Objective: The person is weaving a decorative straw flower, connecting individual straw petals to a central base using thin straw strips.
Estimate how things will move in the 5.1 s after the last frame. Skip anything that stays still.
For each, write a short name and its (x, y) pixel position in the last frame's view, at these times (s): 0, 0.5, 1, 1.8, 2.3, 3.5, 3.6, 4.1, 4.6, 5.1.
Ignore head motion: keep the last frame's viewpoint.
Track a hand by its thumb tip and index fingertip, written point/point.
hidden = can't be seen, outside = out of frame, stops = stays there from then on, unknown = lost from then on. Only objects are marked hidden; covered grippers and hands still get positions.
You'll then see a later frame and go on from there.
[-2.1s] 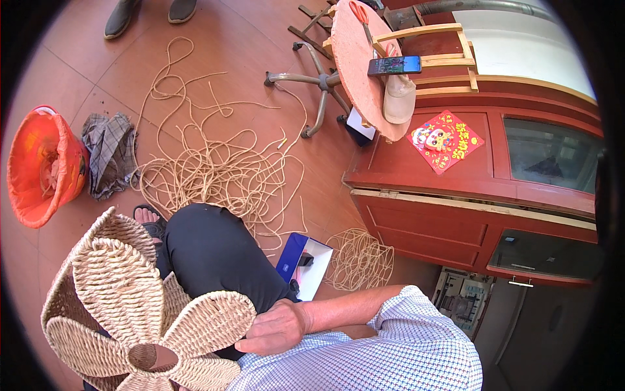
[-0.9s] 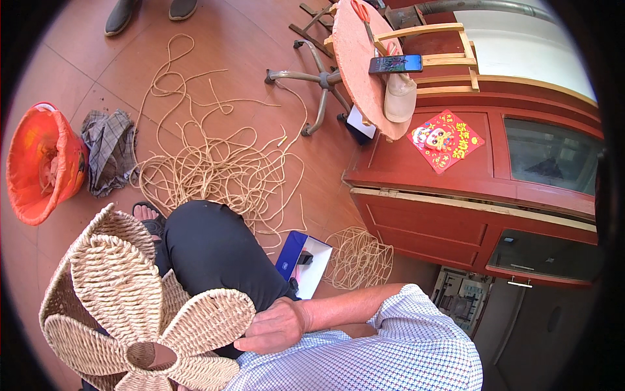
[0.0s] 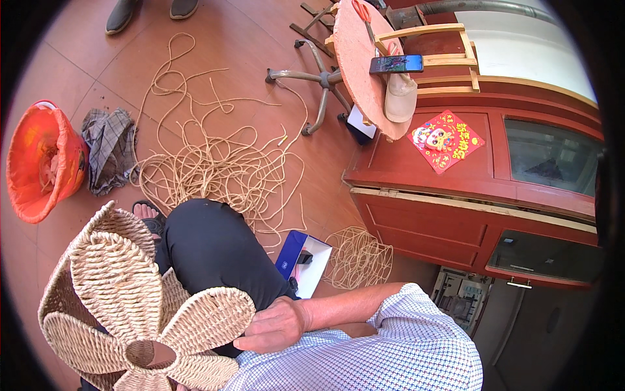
woven straw flower basket: (139, 313) (140, 313) (139, 314) (135, 329) (153, 329) (153, 360) (152, 358) (151, 339) stops
thin straw strand: hidden hidden hidden hidden outside outside outside outside outside (151, 387)
left hand: (194, 388)/(177, 383) (194, 388)/(178, 383) (195, 388)/(178, 385) outside outside outside outside outside outside outside
right hand: (250, 339)/(240, 339) (250, 338)/(241, 340) (250, 339)/(240, 340) (243, 341)/(235, 345) (242, 324)/(237, 328) outside outside (206, 375)/(206, 365) (210, 374)/(210, 363) (210, 365)/(211, 356)

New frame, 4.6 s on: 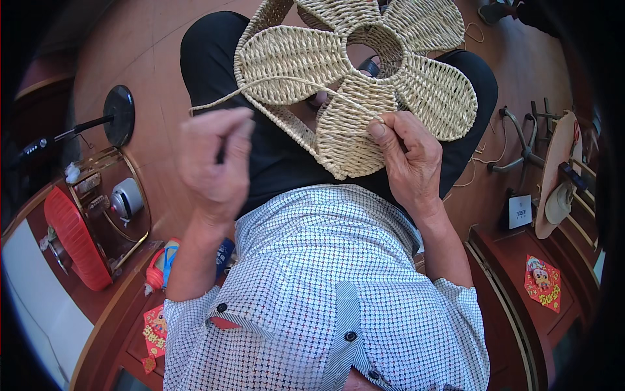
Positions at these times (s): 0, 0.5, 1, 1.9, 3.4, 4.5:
woven straw flower basket: (359, 66) (359, 66) (359, 66) (391, 65) (354, 69) (354, 69)
orange-handled scissors: hidden hidden hidden (281, 164) (298, 175) (309, 166)
thin straw strand: (291, 79) (280, 77) (228, 55) hidden (423, 102) (424, 103)
left hand: (247, 124)/(243, 113) (213, 123)/(214, 116) (243, 151)/(247, 147) (283, 168)/(283, 172) (288, 202)/(278, 188) (304, 197)/(290, 187)
right hand: (372, 126)/(379, 126) (376, 126)/(384, 127) (398, 111)/(391, 119) (442, 120)/(438, 121) (387, 139)/(375, 132) (366, 148)/(361, 137)

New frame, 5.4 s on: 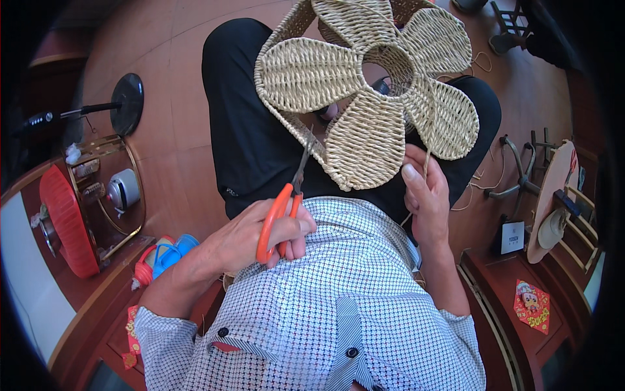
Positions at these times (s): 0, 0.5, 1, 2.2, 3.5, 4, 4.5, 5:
woven straw flower basket: (371, 83) (376, 83) (374, 84) (370, 84) (384, 79) (384, 79) (387, 73) (500, 6)
orange-handled scissors: (295, 191) (307, 186) (309, 176) (294, 180) hidden hidden hidden hidden
thin straw strand: (429, 152) (409, 140) (409, 140) (409, 140) (288, 120) (154, 71) hidden hidden
left hand: (304, 219)/(309, 228) (320, 215)/(316, 227) (321, 208)/(317, 218) (311, 202)/(313, 206) (202, 122)/(221, 107) (154, 104)/(171, 97) (194, 111)/(193, 99) (259, 38)/(259, 23)
right hand: (407, 166)/(402, 153) (372, 154)/(358, 133) (374, 158)/(351, 135) (375, 162)/(356, 132) (325, 183)/(310, 179) (399, 182)/(393, 182) (363, 141)/(350, 127) (471, 77)/(454, 42)

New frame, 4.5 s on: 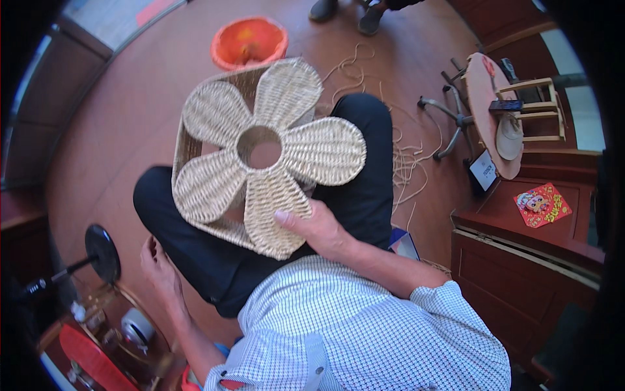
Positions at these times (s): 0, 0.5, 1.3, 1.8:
woven straw flower basket: (260, 154) (281, 41) (459, 197) (456, 256)
left hand: (158, 246)/(152, 236) (166, 178)/(161, 165) (219, 140)/(214, 130) (225, 122)/(216, 113)
right hand: (278, 214)/(268, 205) (284, 140)/(274, 106) (478, 214)/(469, 208) (459, 263)/(455, 261)

